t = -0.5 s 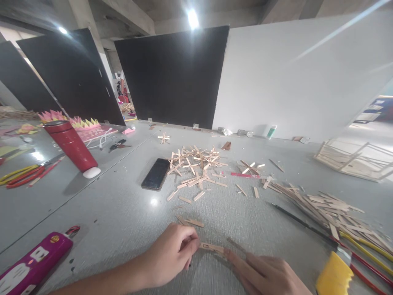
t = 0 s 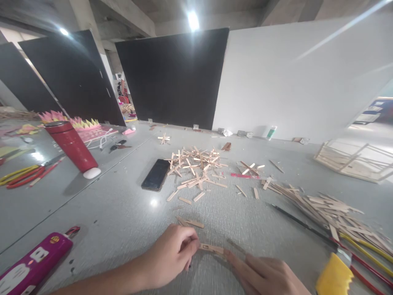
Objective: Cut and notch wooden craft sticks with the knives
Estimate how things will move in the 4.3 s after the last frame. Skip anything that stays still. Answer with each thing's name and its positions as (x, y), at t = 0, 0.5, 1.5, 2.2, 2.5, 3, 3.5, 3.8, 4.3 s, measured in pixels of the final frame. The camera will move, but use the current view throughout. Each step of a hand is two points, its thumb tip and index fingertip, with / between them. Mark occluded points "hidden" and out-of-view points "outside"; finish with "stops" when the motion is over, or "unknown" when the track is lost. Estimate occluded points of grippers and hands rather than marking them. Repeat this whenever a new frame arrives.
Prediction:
left hand: (199, 241)/(192, 259) (200, 244)/(191, 261) (201, 248)/(191, 261) (197, 253)/(191, 261) (201, 249)/(192, 258) (201, 246)/(192, 260) (196, 251)/(189, 263) (201, 245)/(192, 261) (202, 247)/(191, 260)

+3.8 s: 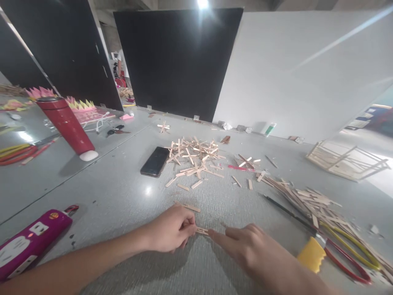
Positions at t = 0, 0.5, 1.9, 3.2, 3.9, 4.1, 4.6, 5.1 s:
notched wooden craft stick: (203, 232) (203, 228) (201, 210) (196, 207) (184, 205) stops
left hand: (197, 226)/(188, 239) (198, 228)/(187, 238) (195, 210)/(191, 220) (183, 199)/(182, 189) (184, 197)/(182, 190) (184, 197)/(181, 190) (184, 200)/(184, 193) (184, 200)/(184, 193)
right hand: (238, 248)/(209, 235) (221, 246)/(215, 255) (215, 222)/(204, 211) (216, 221)/(205, 207) (218, 222)/(205, 201) stops

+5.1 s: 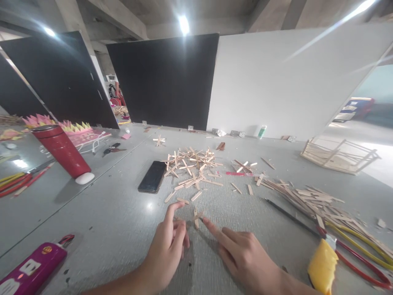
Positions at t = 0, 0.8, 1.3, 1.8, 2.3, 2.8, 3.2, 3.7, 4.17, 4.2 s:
thin dark knife blade: (202, 219) (207, 220) (209, 222) (202, 223) (200, 227) (202, 220) (202, 218) (204, 219) (207, 222) (207, 222)
left hand: (184, 216)/(185, 207) (183, 217)/(182, 205) (186, 221)/(189, 217) (191, 228)/(193, 240) (191, 231)/(193, 239) (190, 226)/(192, 224) (187, 225)/(191, 225) (186, 227)/(189, 221) stops
right hand: (222, 239)/(206, 217) (221, 240)/(205, 218) (223, 237)/(209, 219) (222, 240)/(205, 222) (219, 245)/(204, 226) (223, 240)/(206, 221) (223, 239)/(207, 220) (222, 236)/(206, 215) (223, 231)/(210, 228) (222, 230)/(210, 228)

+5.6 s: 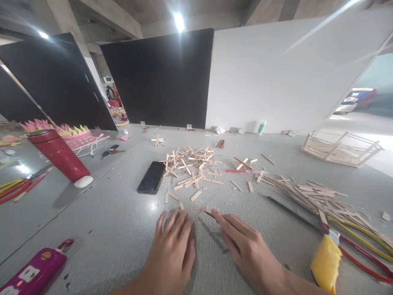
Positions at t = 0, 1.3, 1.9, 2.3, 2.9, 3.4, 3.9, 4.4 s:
thin dark knife blade: (210, 215) (204, 226) (205, 227) (205, 227) (205, 227) (205, 227) (205, 227) (206, 221)
right hand: (226, 229)/(209, 213) (221, 238)/(202, 224) (227, 237)/(205, 223) (229, 237)/(204, 223) (229, 237)/(204, 223) (228, 237)/(205, 224) (229, 237)/(204, 223) (231, 235)/(204, 219)

